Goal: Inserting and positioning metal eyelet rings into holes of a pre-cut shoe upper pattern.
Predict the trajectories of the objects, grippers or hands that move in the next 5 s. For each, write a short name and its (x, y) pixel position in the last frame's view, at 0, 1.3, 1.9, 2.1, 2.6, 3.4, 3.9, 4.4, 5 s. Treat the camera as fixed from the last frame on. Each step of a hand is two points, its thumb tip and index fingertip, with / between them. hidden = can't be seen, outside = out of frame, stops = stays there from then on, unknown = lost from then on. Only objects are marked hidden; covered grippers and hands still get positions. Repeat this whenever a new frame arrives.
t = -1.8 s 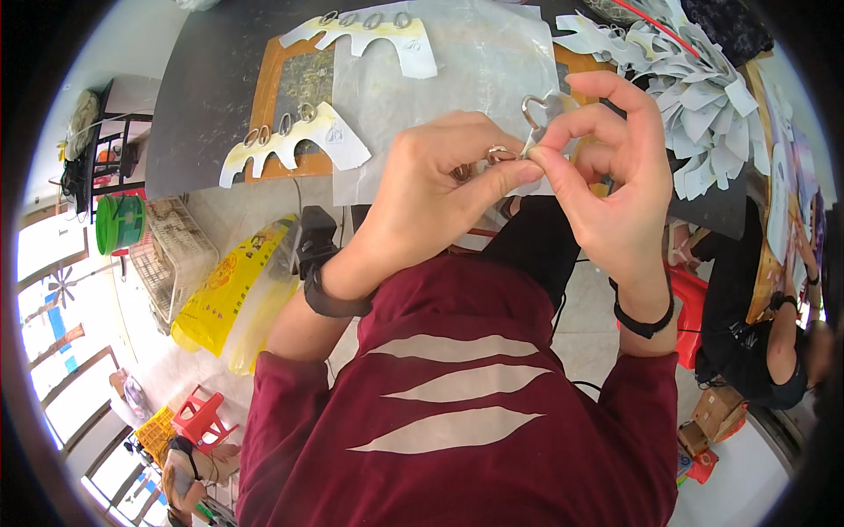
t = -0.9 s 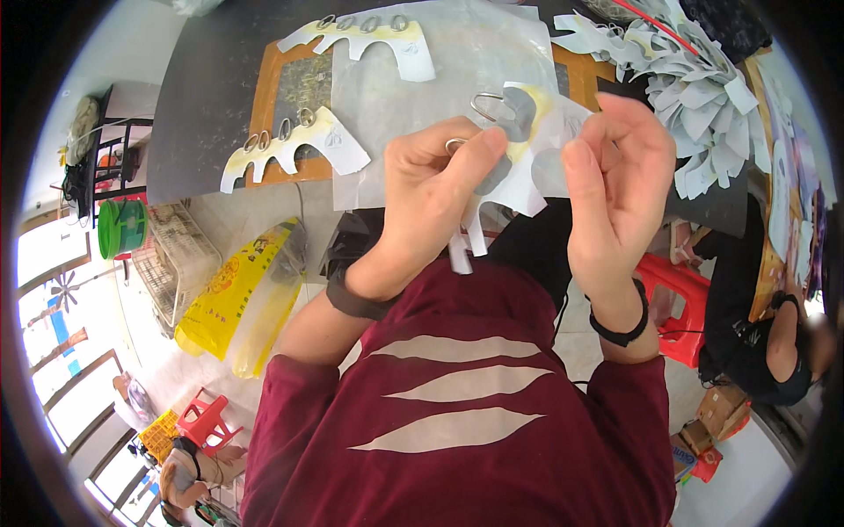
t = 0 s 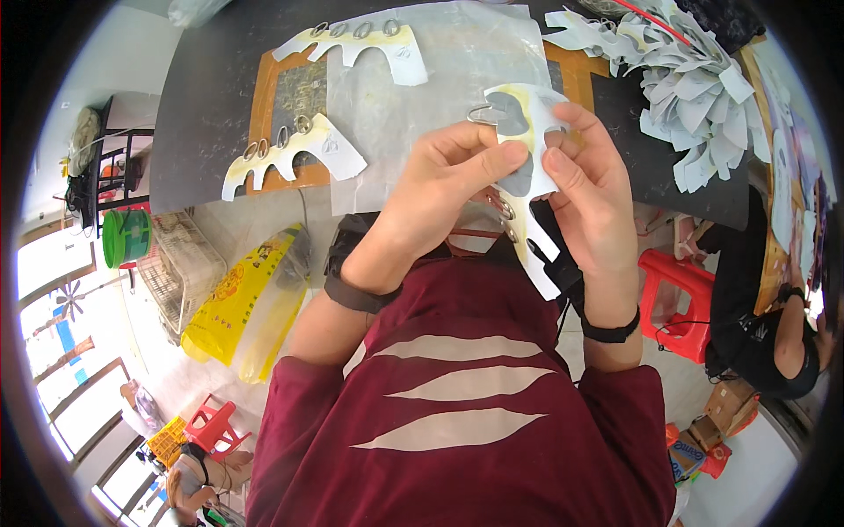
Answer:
white shoe upper piece with metal rings: (530, 182) (539, 158) (542, 149) (537, 146) (531, 145) (531, 153) (534, 134) (552, 145) (528, 172)
left hand: (513, 140)/(519, 161) (521, 164)/(519, 174) (536, 164)/(527, 171) (535, 160)/(528, 169) (507, 126)/(511, 150) (525, 156)/(533, 146) (526, 138)/(531, 152) (490, 159)/(514, 151) (516, 201)/(509, 193)
right hand: (552, 149)/(549, 108) (551, 170)/(585, 119) (550, 159)/(588, 102) (546, 157)/(584, 104) (542, 156)/(556, 107) (544, 167)/(548, 107) (534, 160)/(548, 94) (576, 157)/(571, 88) (561, 174)/(516, 100)

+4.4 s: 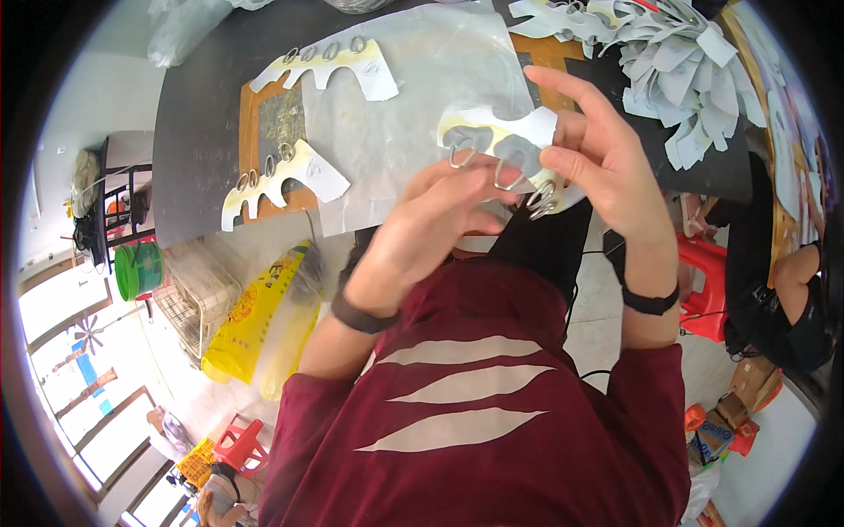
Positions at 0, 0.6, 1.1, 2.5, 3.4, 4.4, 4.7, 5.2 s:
white shoe upper piece with metal rings: (525, 142) (500, 175) (491, 137) (499, 156) (497, 184) (486, 200) (489, 215) (495, 189)
left hand: (462, 166)/(490, 153) (494, 204)/(489, 196) (496, 153)/(505, 159) (515, 175)/(509, 169) (507, 153)/(509, 162) (529, 210)/(515, 200) (519, 189)/(521, 187) (517, 191)/(509, 207)
right hand: (552, 151)/(537, 80) (534, 172)/(471, 106) (576, 139)/(589, 68) (534, 166)/(562, 87) (531, 170)/(536, 180) (530, 190)/(534, 199) (537, 187)/(527, 208) (541, 179)/(545, 197)

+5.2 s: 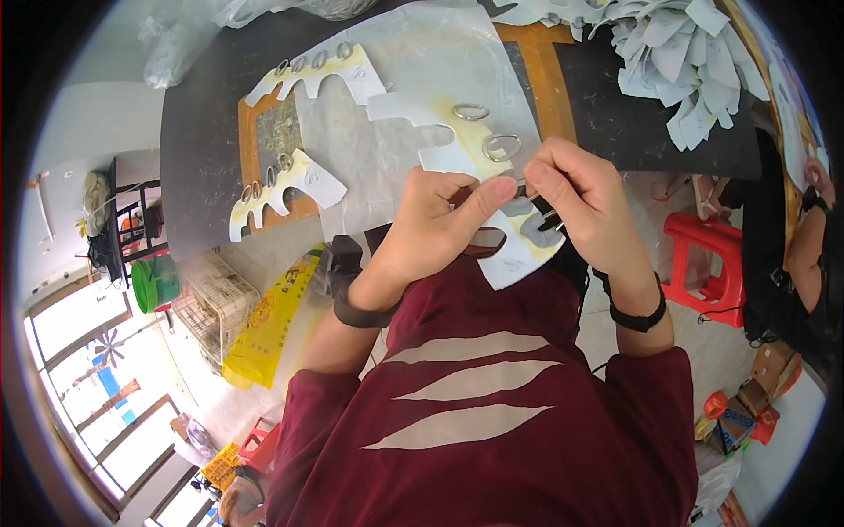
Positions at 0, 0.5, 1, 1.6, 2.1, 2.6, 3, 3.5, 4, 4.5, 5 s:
white shoe upper piece with metal rings: (485, 184) (483, 200) (486, 201) (468, 172) (482, 207) (481, 120) (493, 114) (496, 160) (493, 156) (458, 155) (460, 135)
left hand: (506, 185)/(503, 201) (472, 172)/(480, 187) (490, 188)/(489, 189) (504, 209)/(500, 178) (458, 179)/(468, 173) (458, 118)/(467, 113) (481, 151)/(480, 139) (468, 152)/(498, 148) (465, 161)/(448, 126) (433, 142)/(410, 110) (453, 157)/(444, 126)
right hand: (530, 170)/(537, 188) (526, 157)/(527, 189) (525, 143)/(525, 182) (519, 136)/(519, 163) (487, 162)/(509, 150) (493, 168)/(542, 144) (486, 162)/(528, 135) (492, 164)/(539, 131) (500, 150)/(530, 123) (481, 148)/(498, 136) (475, 149)/(492, 120)

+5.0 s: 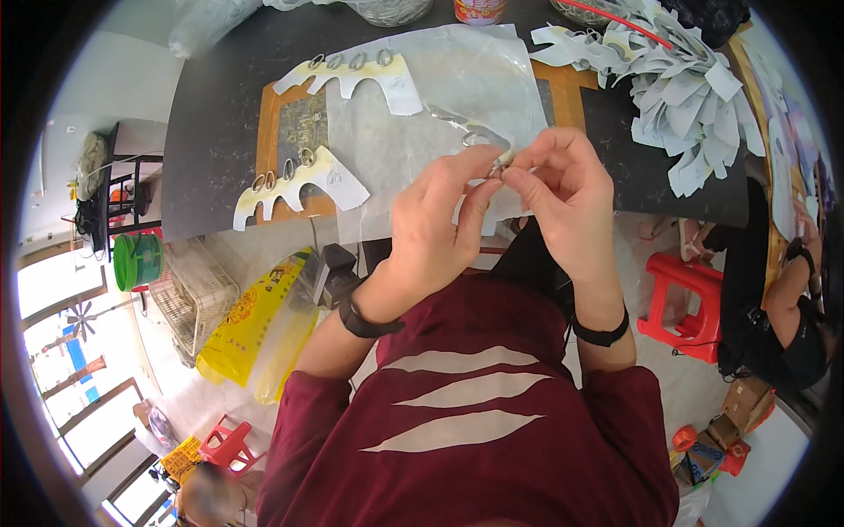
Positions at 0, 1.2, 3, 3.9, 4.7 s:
white shoe upper piece with metal rings: (498, 161) (497, 182) (518, 174) (519, 165) (511, 153)
left hand: (487, 180)/(489, 151) (492, 174)/(491, 166) (505, 189)/(507, 159) (509, 186)/(491, 141) (494, 167)/(463, 128)
right hand: (509, 176)/(528, 152) (504, 186)/(513, 153) (528, 185)/(567, 133) (534, 179)/(573, 121) (520, 177)/(567, 119)

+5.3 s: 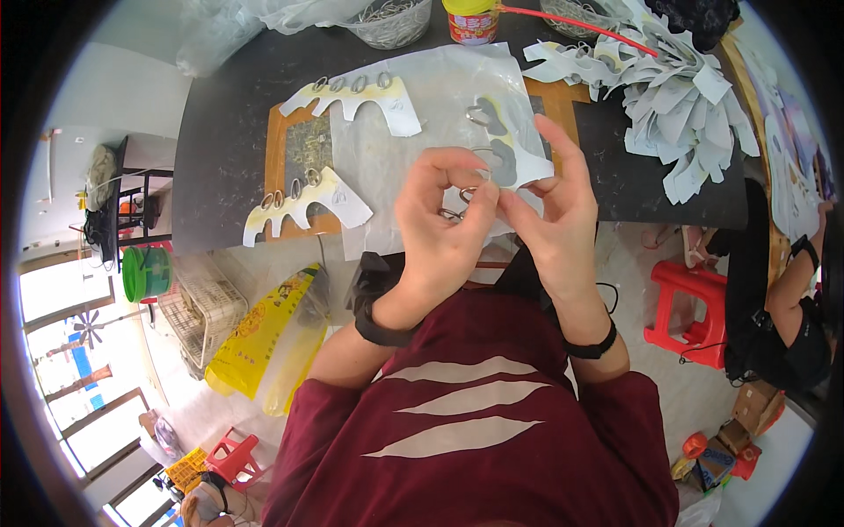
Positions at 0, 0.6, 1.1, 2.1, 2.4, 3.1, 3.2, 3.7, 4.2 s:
white shoe upper piece with metal rings: (512, 169) (509, 184) (488, 190) (498, 186) (493, 190) (503, 178) (501, 179) (506, 181) (521, 213)
left hand: (487, 191)/(464, 150) (470, 169)/(474, 176) (490, 182)/(488, 187) (477, 175)/(482, 177) (488, 186)/(484, 186) (493, 189)/(489, 189) (492, 190)/(487, 191) (495, 187)/(493, 182) (505, 192)/(515, 197)
right hand: (501, 197)/(542, 124) (525, 172)/(548, 119) (511, 196)/(489, 158) (506, 189)/(507, 139) (499, 199)/(503, 176) (508, 200)/(526, 183) (509, 201)/(528, 187) (510, 199)/(521, 185) (526, 222)/(528, 216)

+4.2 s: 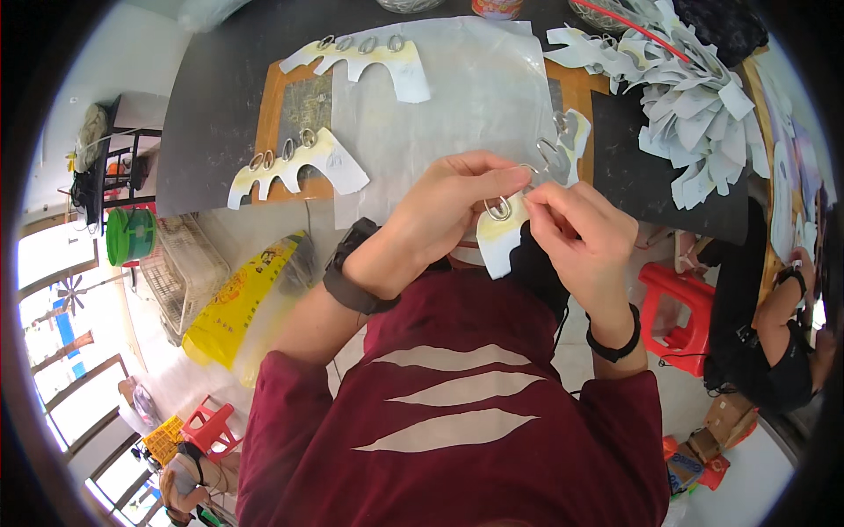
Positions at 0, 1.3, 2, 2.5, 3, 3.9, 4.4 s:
white shoe upper piece with metal rings: (530, 198) (536, 201) (535, 177) (536, 188) (530, 181) (514, 196) (514, 190)
left hand: (515, 174)/(524, 180) (522, 181)/(527, 176) (511, 173)/(504, 126) (518, 190)/(519, 188) (513, 194)/(505, 199) (502, 178)/(519, 188) (499, 176)/(517, 191)
right hand: (535, 207)/(538, 202) (537, 226)/(531, 209) (542, 230)/(549, 204) (537, 210)/(568, 187) (542, 204)/(550, 180) (522, 184)/(540, 175) (516, 192)/(541, 179)

